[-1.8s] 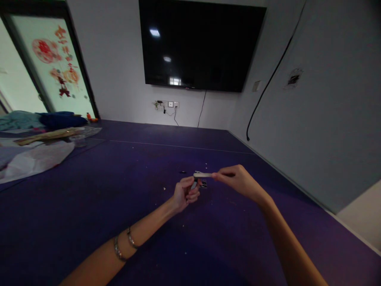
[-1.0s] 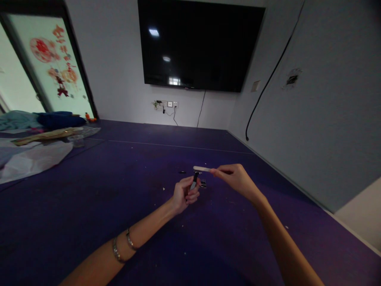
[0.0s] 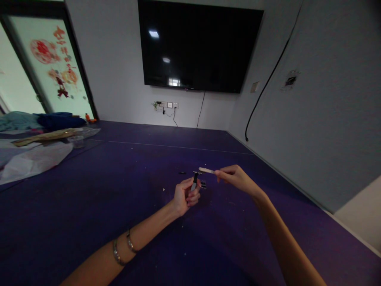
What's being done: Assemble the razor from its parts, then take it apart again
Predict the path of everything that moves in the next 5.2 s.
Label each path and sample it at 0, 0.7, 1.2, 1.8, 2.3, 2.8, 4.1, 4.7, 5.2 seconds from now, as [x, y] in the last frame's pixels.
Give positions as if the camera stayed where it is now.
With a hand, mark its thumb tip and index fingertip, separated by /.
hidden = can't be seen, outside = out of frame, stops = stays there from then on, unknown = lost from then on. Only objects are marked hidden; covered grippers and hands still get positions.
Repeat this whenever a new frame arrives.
silver and black razor handle: [194, 185] [188, 177] [178, 166] [179, 166] [181, 169] [185, 175] [185, 176] [193, 178] [196, 180]
white toothbrush: [217, 173] [216, 163] [207, 176] [193, 194] stops
razor cartridge with silver blades: hidden hidden hidden hidden hidden [200, 182] [202, 175] [200, 166] [199, 168]
left hand: [194, 179]/[199, 185] [188, 170]/[192, 176] [178, 159]/[183, 162] [179, 159]/[184, 164] [181, 162]/[186, 166] [186, 168]/[190, 173] [186, 169]/[190, 174] [196, 177]/[198, 175] [200, 183]/[200, 179]
right hand: [215, 173]/[219, 184] [218, 166]/[214, 171] [207, 172]/[207, 176] [195, 189]/[197, 192] [195, 185]/[200, 190] [203, 183]/[201, 182] [206, 176]/[202, 175] [206, 169]/[203, 164] [204, 169]/[201, 162]

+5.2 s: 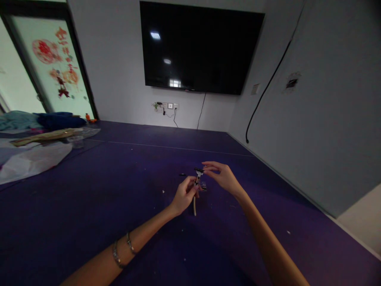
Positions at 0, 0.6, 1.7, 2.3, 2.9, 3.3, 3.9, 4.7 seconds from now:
silver and black razor handle: [196, 183] [196, 183] [196, 183] [196, 183] [195, 180] [190, 175] [191, 174] [186, 191]
razor cartridge with silver blades: [199, 170] [199, 170] [199, 170] [199, 170] [196, 166] [190, 157] [194, 154] [187, 181]
left hand: [200, 186]/[200, 182] [200, 185]/[199, 182] [200, 184]/[199, 182] [201, 185]/[199, 182] [199, 179]/[199, 175] [192, 170]/[194, 166] [192, 169]/[197, 167] [162, 157]/[166, 158]
right hand: [205, 171]/[201, 164] [204, 172]/[201, 164] [205, 172]/[202, 166] [205, 171]/[203, 168] [206, 170]/[204, 160] [198, 174]/[194, 178] [191, 179]/[189, 181] [186, 189]/[189, 192]

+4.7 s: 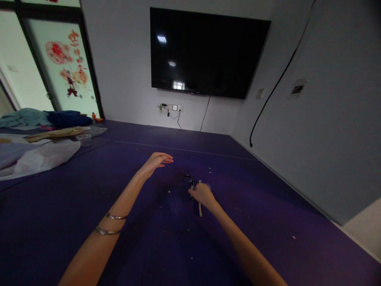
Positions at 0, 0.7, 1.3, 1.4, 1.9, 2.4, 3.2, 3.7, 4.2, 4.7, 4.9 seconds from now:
black razor cartridge: [187, 175] [187, 175] [187, 175] [187, 175] [187, 176] [187, 174] [200, 177] [203, 180] [204, 183] [204, 176] [204, 176]
left hand: [169, 157]/[173, 158] [172, 161]/[174, 161] [180, 174]/[181, 174] [180, 175]/[181, 174] [186, 177]/[187, 177] [185, 176]/[186, 176] [197, 181]/[198, 180] [200, 183]/[201, 183] [201, 187]/[202, 187] [200, 177]/[200, 178] [201, 177]/[201, 177]
right hand: [191, 190]/[193, 193] [199, 184]/[202, 189] [223, 182]/[225, 191] [223, 182]/[225, 191] [222, 182]/[225, 191] [223, 182]/[225, 191] [215, 179]/[214, 181] [206, 182]/[205, 181] [205, 187]/[202, 182] [205, 181]/[205, 178] [204, 181]/[204, 178]

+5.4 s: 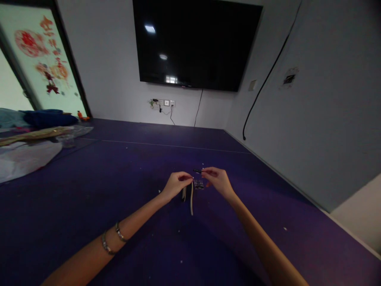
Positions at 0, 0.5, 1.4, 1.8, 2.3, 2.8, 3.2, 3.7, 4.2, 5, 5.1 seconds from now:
silver and black razor handle: [184, 192] [184, 192] [184, 192] [184, 192] [184, 192] [184, 192] [184, 192] [184, 192] [185, 187] [192, 180] [193, 180]
black razor cartridge: [198, 171] [202, 180] [200, 182] [200, 183] [200, 184] hidden hidden hidden hidden hidden hidden
razor cartridge with silver blades: hidden hidden hidden hidden hidden hidden hidden hidden [184, 178] [192, 168] [194, 168]
left hand: [193, 180]/[193, 179] [198, 189]/[200, 181] [199, 188]/[201, 183] [198, 189]/[199, 186] [198, 189]/[200, 188] [198, 190]/[199, 188] [198, 189]/[201, 177] [186, 185]/[183, 185] [190, 193]/[183, 193] [192, 186]/[188, 187] [194, 187]/[189, 186]
right hand: [203, 174]/[202, 173] [206, 181]/[204, 180] [203, 182]/[201, 182] [204, 184]/[200, 184] [205, 185]/[201, 183] [208, 183]/[204, 183] [208, 184]/[204, 183] [207, 184]/[204, 183] [208, 184]/[204, 184] [199, 178]/[199, 175] [196, 178]/[197, 176]

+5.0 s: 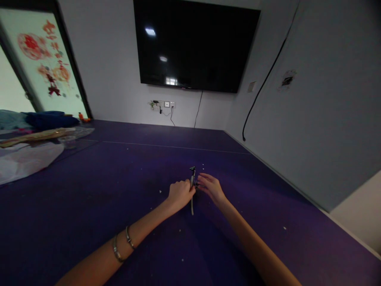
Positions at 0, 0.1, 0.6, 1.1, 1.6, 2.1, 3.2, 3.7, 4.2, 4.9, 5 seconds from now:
silver and black razor handle: [192, 180] [194, 180] [214, 182] [247, 197] stops
white toothbrush: [192, 199] [192, 199] [192, 199] [193, 196] [192, 195] [208, 195] [257, 199] stops
razor cartridge with silver blades: [192, 168] [194, 168] [213, 167] [239, 184] stops
clear razor cartridge tray: [198, 186] [198, 186] [198, 186] [198, 186] [198, 186] [198, 186] [199, 186] [199, 185] [207, 188] [243, 192] [258, 190]
left hand: [193, 187]/[188, 187] [194, 187]/[190, 187] [196, 191]/[191, 194] [195, 195]/[189, 197] [192, 195]/[189, 198] [206, 198]/[203, 198] [201, 191]/[200, 180] [197, 188]/[199, 180] [203, 194]/[207, 181] [217, 202]/[220, 186] [207, 197]/[209, 185]
right hand: [199, 178]/[200, 175] [197, 179]/[197, 176] [214, 178]/[214, 176] [245, 192]/[243, 194] [245, 192]/[243, 193] [213, 186]/[212, 184] [252, 192]/[251, 193] [251, 190]/[250, 193] [237, 191]/[231, 183] [245, 200]/[239, 186] [261, 197]/[254, 185]

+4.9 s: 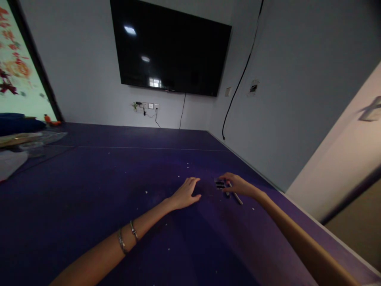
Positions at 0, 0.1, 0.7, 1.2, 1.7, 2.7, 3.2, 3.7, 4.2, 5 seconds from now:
clear razor cartridge tray: [221, 184] [233, 182] [237, 186] [237, 186] [237, 186] [237, 187] [237, 187] [237, 187] hidden hidden
left hand: [200, 196]/[202, 181] [191, 192]/[193, 181] [185, 194]/[187, 187] [185, 194]/[186, 188] [182, 192]/[183, 186] [155, 191]/[156, 184] stops
right hand: [223, 191]/[218, 180] [236, 187]/[231, 178] [243, 190]/[235, 184] [242, 190]/[234, 181] [222, 184]/[218, 180] [199, 194]/[199, 187] [200, 194]/[199, 187] [201, 194]/[199, 187] [222, 182]/[219, 178] [226, 191]/[226, 191]

